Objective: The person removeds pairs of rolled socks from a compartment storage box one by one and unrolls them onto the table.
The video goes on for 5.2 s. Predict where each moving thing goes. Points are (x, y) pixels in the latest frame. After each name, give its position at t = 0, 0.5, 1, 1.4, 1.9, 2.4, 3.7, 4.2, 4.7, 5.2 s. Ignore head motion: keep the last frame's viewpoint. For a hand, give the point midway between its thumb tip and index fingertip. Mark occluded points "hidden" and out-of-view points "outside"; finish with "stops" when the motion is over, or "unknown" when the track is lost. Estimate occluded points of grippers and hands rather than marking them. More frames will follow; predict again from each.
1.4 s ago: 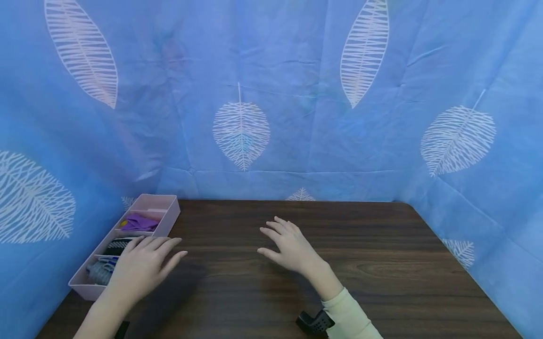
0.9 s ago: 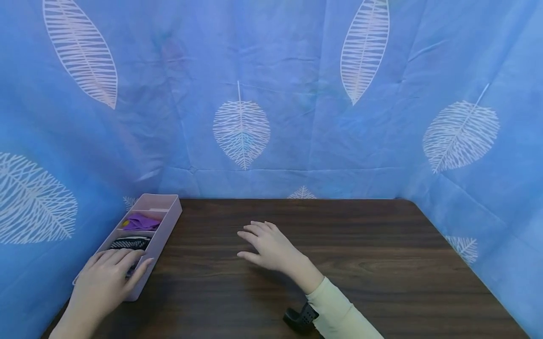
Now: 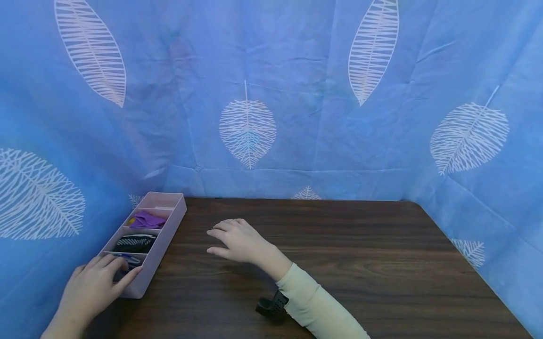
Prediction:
magenta sock with purple cuff and yellow stripes: (147, 220) (147, 220) (147, 220) (147, 220) (147, 220) (143, 222) (148, 210) (159, 211) (192, 215) (232, 220)
right hand: (214, 242) (193, 244) (174, 235) (162, 223) (162, 224) (158, 218) (165, 212) (175, 214) (207, 218) (246, 225)

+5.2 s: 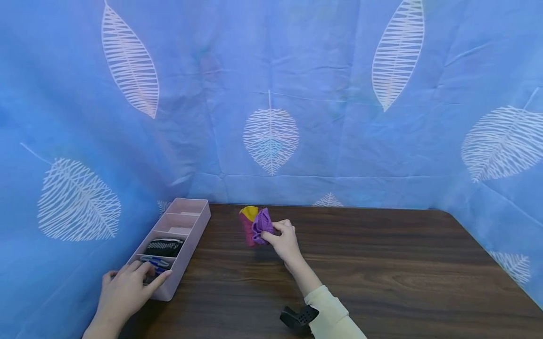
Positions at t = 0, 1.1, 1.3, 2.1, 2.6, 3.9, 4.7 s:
magenta sock with purple cuff and yellow stripes: (256, 225) (315, 248) (318, 252) (323, 254) (324, 253) (332, 266) (316, 278)
left hand: (169, 275) (171, 277) (171, 277) (216, 239) (300, 242) (329, 266) (319, 271)
right hand: (269, 231) (329, 254) (334, 256) (340, 259) (343, 249) (344, 259) (327, 302)

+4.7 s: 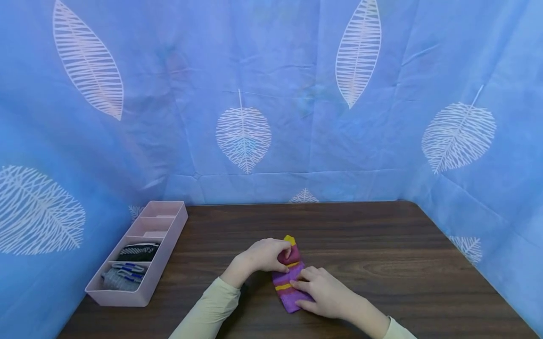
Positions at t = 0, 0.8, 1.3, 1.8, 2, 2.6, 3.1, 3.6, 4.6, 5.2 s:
magenta sock with purple cuff and yellow stripes: (288, 271) (282, 268) (281, 264) (281, 262) (280, 262) (279, 256) (278, 254) stops
left hand: (293, 265) (287, 248) (283, 245) (281, 241) (282, 238) (276, 227) (275, 221) (271, 215) (273, 220) (266, 224)
right hand: (299, 293) (292, 304) (292, 303) (292, 303) (292, 304) (294, 306) (294, 305) (293, 305) (293, 305) (299, 303)

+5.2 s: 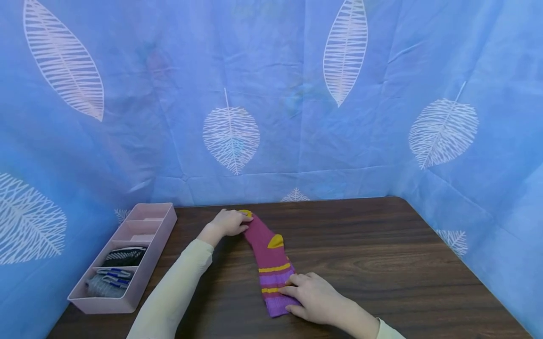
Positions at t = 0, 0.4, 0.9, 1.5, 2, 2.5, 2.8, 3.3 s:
magenta sock with purple cuff and yellow stripes: (267, 250) (268, 248) (269, 252) (279, 261) (287, 265) (298, 270) (304, 270) (314, 268)
left hand: (257, 224) (247, 233) (243, 264) (258, 307) (281, 331) (308, 337) (323, 337) (341, 338)
right hand: (288, 301) (307, 283) (320, 256) (314, 246) (305, 240) (304, 239) (307, 238) (313, 236)

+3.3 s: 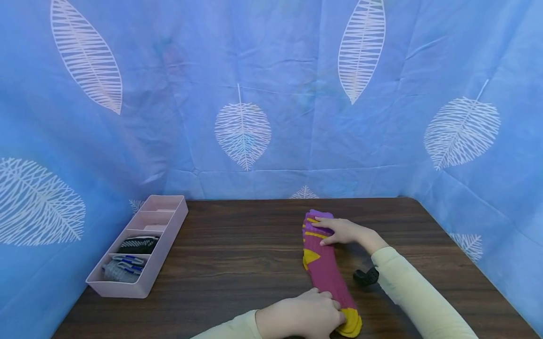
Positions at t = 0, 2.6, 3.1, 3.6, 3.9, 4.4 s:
magenta sock with purple cuff and yellow stripes: (322, 266) (407, 252) (409, 252) stops
left hand: (347, 336) (444, 321) unknown
right hand: (321, 234) (409, 221) (412, 222) (411, 221) (409, 217) (408, 211)

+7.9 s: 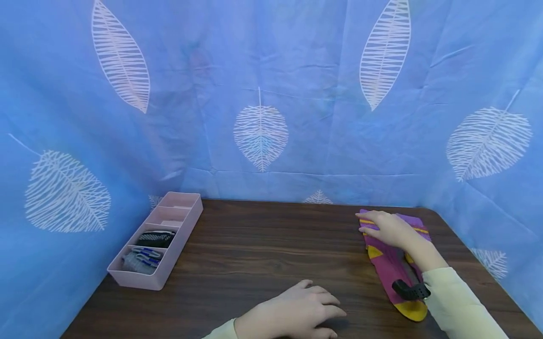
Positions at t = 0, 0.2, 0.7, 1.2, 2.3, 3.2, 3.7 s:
left hand: (347, 326) (326, 316) (269, 293) (211, 276) (150, 269) stops
right hand: (364, 223) (350, 228) (306, 244) (270, 251) (205, 263) (173, 234) (168, 234)

